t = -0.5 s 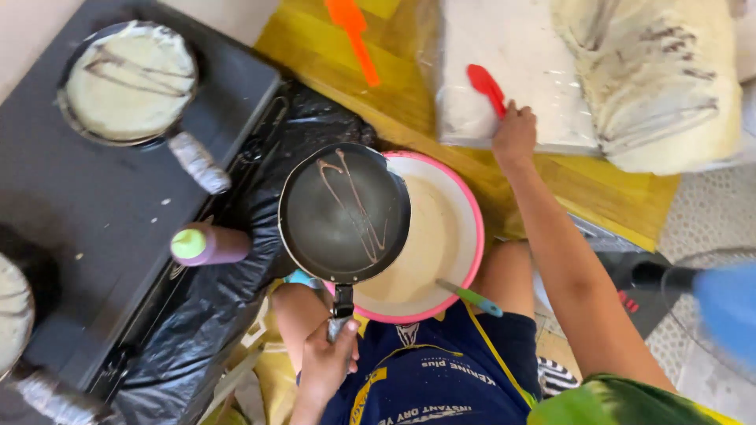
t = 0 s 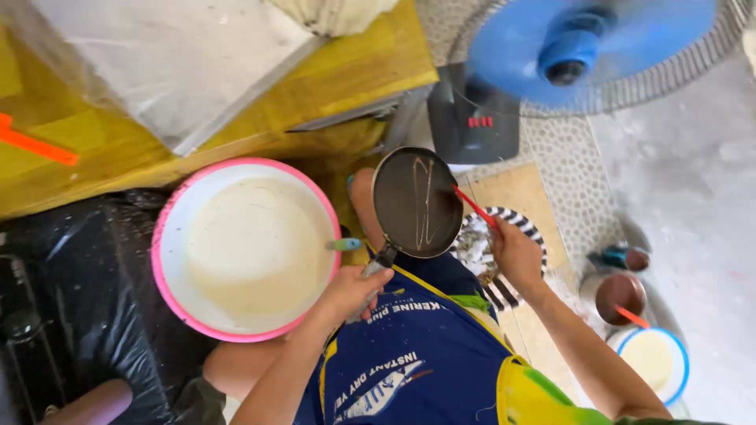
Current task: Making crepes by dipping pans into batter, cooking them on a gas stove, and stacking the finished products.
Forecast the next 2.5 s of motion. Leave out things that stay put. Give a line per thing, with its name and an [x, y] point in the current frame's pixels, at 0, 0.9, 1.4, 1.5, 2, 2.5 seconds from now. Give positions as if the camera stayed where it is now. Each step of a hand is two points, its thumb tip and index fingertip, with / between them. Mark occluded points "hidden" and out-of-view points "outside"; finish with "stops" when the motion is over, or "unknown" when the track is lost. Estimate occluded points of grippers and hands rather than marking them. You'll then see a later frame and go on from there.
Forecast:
black crepe pan with chocolate drizzle: [417, 204] [470, 213] [384, 193] [387, 197] [534, 251] [343, 206]
red silicone spatula: [476, 208] [523, 228] [502, 175] [477, 166] [616, 245] [428, 155]
left hand: [387, 271]/[378, 293] [438, 273]/[425, 293] [355, 301]/[362, 329] [354, 304]/[359, 333] [449, 302]/[434, 330] [340, 345]/[359, 343]
right hand: [491, 226]/[492, 217] [528, 259]/[529, 256] [493, 198]/[484, 192] [477, 195]/[471, 186] [581, 269]/[577, 266] [439, 168]/[436, 155]

